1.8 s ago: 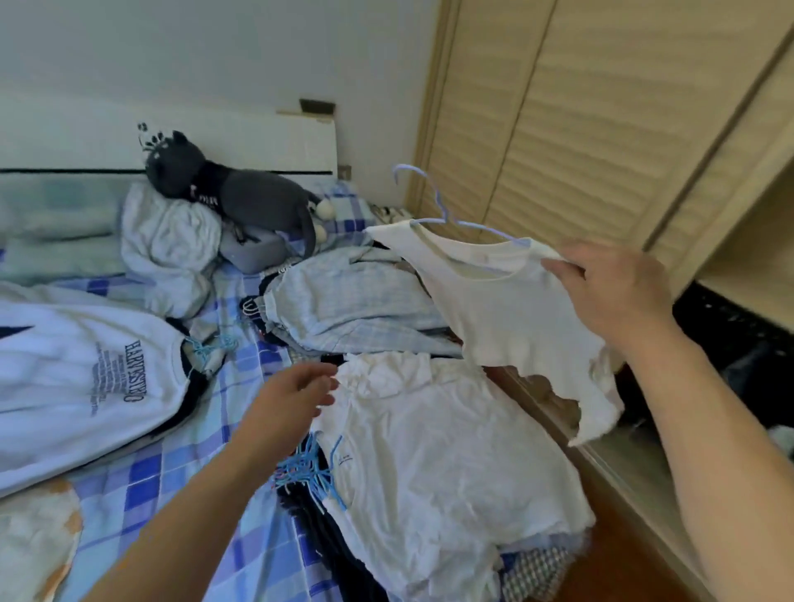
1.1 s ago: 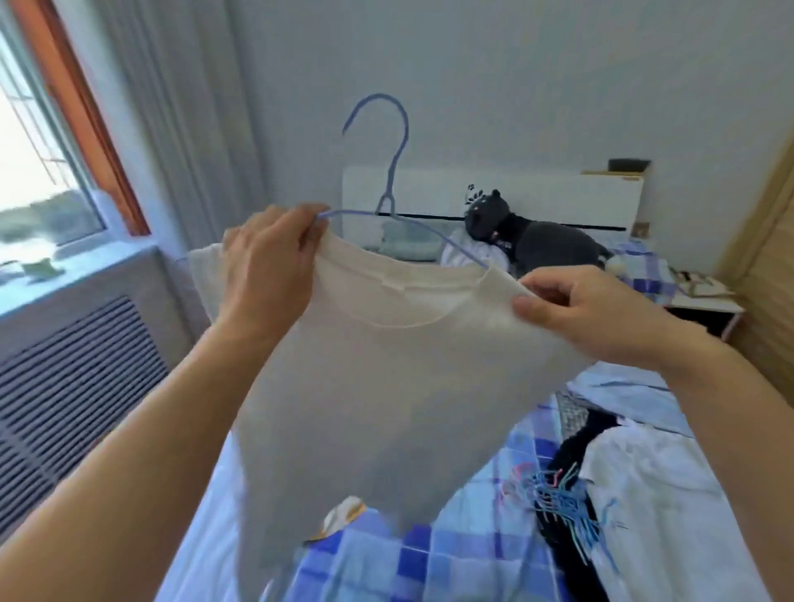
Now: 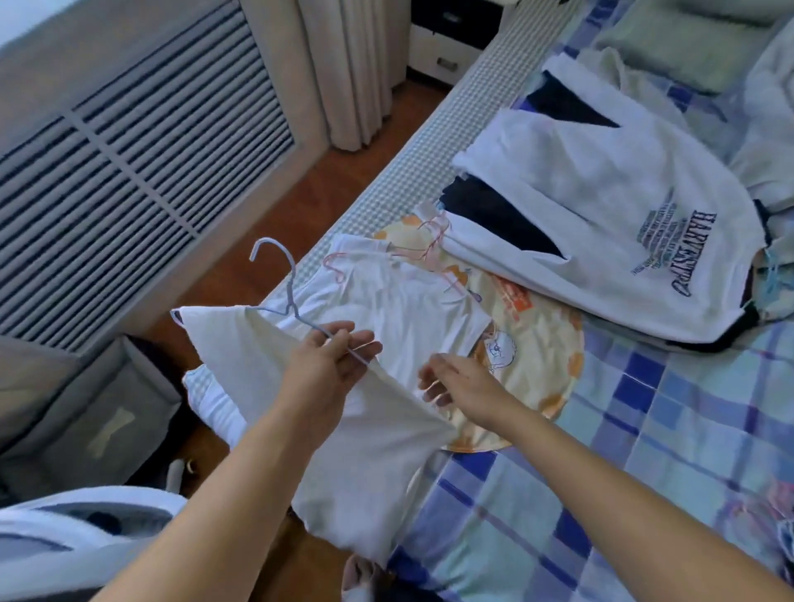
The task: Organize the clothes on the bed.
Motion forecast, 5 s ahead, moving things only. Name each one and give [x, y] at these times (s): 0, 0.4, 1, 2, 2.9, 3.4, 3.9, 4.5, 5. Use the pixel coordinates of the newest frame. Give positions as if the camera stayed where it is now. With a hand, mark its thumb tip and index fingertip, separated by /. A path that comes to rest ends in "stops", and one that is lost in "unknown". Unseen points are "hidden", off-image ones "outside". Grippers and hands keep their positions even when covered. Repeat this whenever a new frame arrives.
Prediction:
white sleeveless top on lavender hanger: [360, 459] [388, 443] [383, 419] [349, 377] [390, 379] [368, 392] stops
white sleeveless top on pink hanger: [397, 317] [390, 321] [415, 301] [354, 241] [354, 241] [354, 241] hidden hidden hidden
left hand: [348, 336]/[351, 327] [383, 321]/[389, 323] [401, 290]/[405, 293] [321, 248]/[318, 243] [359, 313]/[356, 290] [363, 335]/[367, 307] [504, 513]/[525, 516] outside outside
right hand: [431, 360]/[427, 384] [483, 314]/[482, 303] [493, 295]/[479, 285] [413, 290]/[416, 296] [456, 280]/[452, 261] [460, 346]/[467, 319] outside outside outside

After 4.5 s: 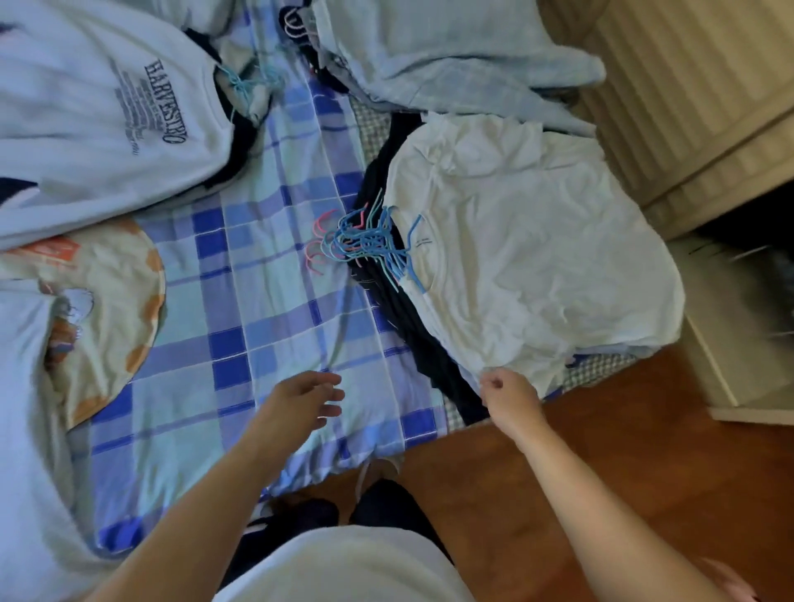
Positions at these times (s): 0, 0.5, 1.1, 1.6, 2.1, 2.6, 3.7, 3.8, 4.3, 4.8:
white T-shirt with black chest lettering: [540, 248] [545, 243] [643, 227] [702, 114] outside outside [234, 367] [236, 374] [233, 392] [233, 392]
left hand: [324, 392]/[338, 389] [299, 406]/[317, 400] [388, 310]/[403, 309] unknown
right hand: [486, 381]/[477, 388] [444, 322]/[444, 307] outside unknown

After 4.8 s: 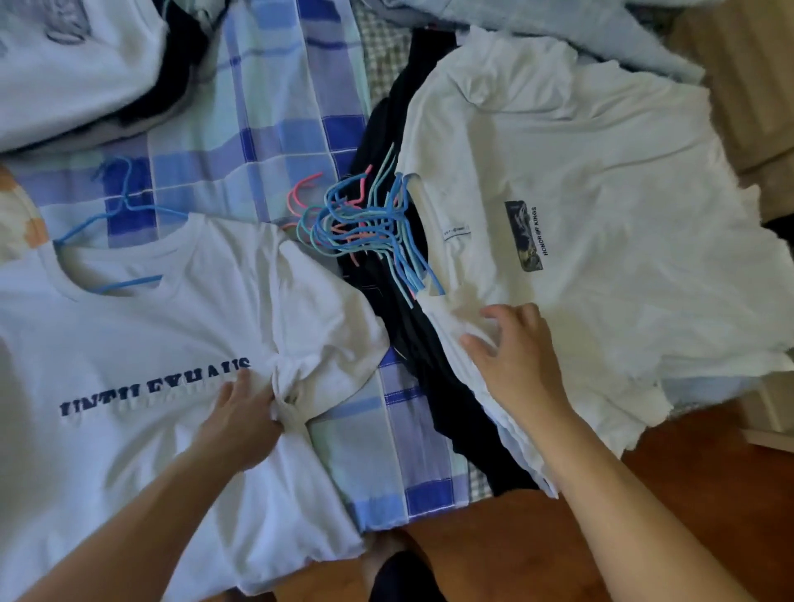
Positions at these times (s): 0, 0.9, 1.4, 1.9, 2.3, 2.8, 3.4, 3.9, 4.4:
white T-shirt with small picture print: [608, 248] [642, 222] outside hidden hidden hidden hidden hidden hidden
left hand: [272, 410]/[267, 388] [313, 429]/[333, 409] unknown
right hand: [469, 338]/[481, 316] outside unknown

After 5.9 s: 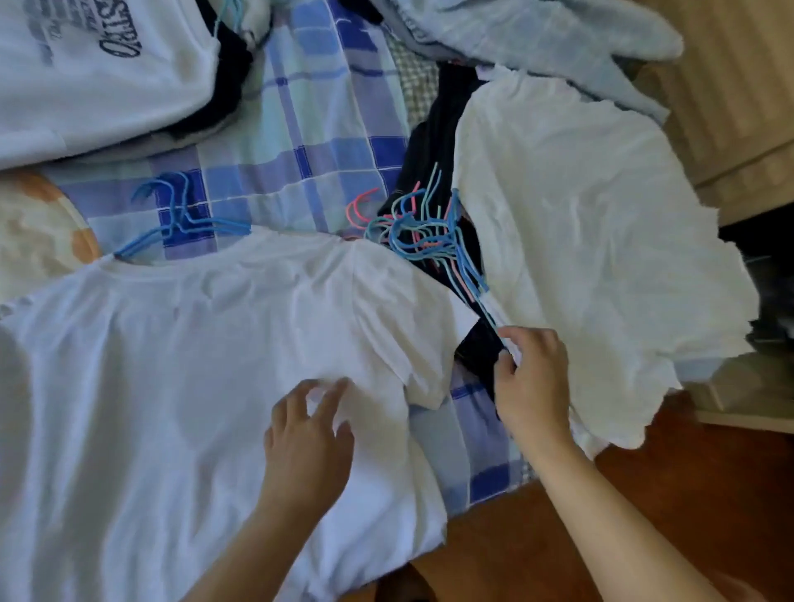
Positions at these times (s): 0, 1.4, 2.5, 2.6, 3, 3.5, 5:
white T-shirt with black neck tag: [595, 248] hidden hidden hidden outside [243, 397] [202, 427]

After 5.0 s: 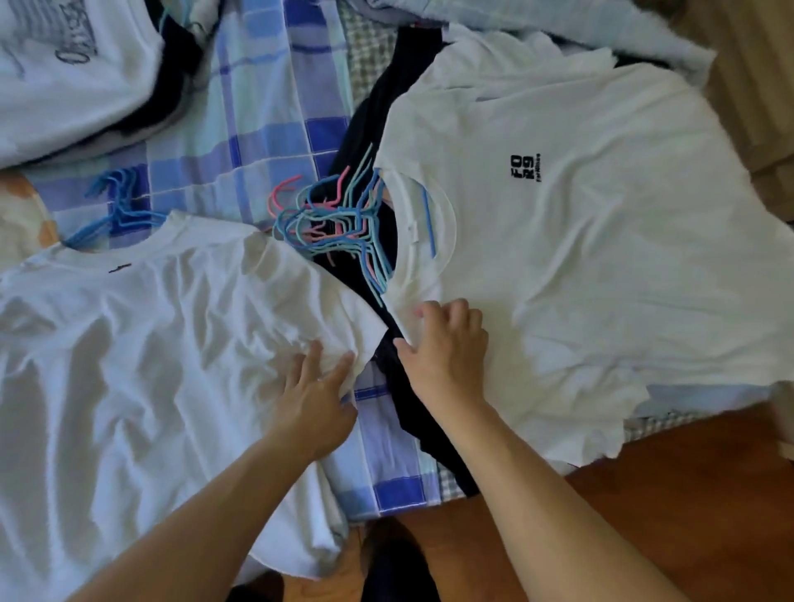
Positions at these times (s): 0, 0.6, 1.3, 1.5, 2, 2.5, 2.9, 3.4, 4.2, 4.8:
white T-shirt with black square logo: [595, 236] [589, 257] [627, 362] outside hidden hidden hidden [41, 408] [169, 384] [131, 392]
left hand: [351, 397]/[349, 347] [334, 356]/[326, 325] [98, 574]/[112, 597] outside unknown
right hand: [396, 344]/[420, 319] [519, 280]/[516, 309] outside/[793, 496] unknown

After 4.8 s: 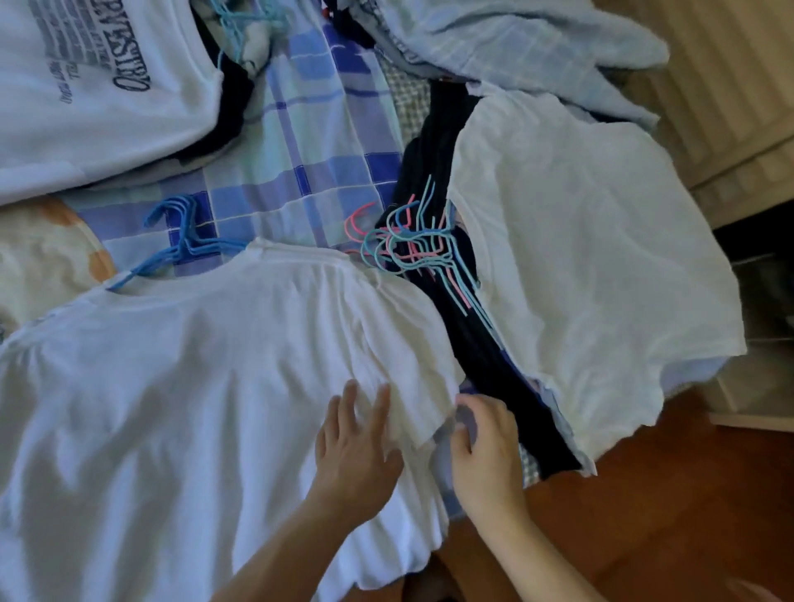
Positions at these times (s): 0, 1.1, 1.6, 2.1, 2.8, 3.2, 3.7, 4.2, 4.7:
white T-shirt with purple neck label: [595, 254] [595, 254] [583, 251] [604, 225] [653, 246] [643, 226] [619, 256] [622, 271] [608, 254]
light blue shirt on blue hanger: [692, 370] [692, 370] [692, 370] [692, 370] [692, 370] [692, 370] [692, 370] [565, 357] [578, 348]
left hand: [397, 444]/[382, 379] [394, 433]/[371, 375] [392, 428]/[371, 373] [404, 449]/[392, 419] [383, 583]/[380, 501] [331, 599]/[325, 525] [674, 428]/[668, 416] [659, 200]/[638, 203] [681, 216]/[679, 231]
right hand: [458, 424]/[453, 397] [494, 328]/[496, 315] [510, 324]/[507, 326] [604, 277]/[608, 284] [776, 355]/[770, 338] outside outside outside outside

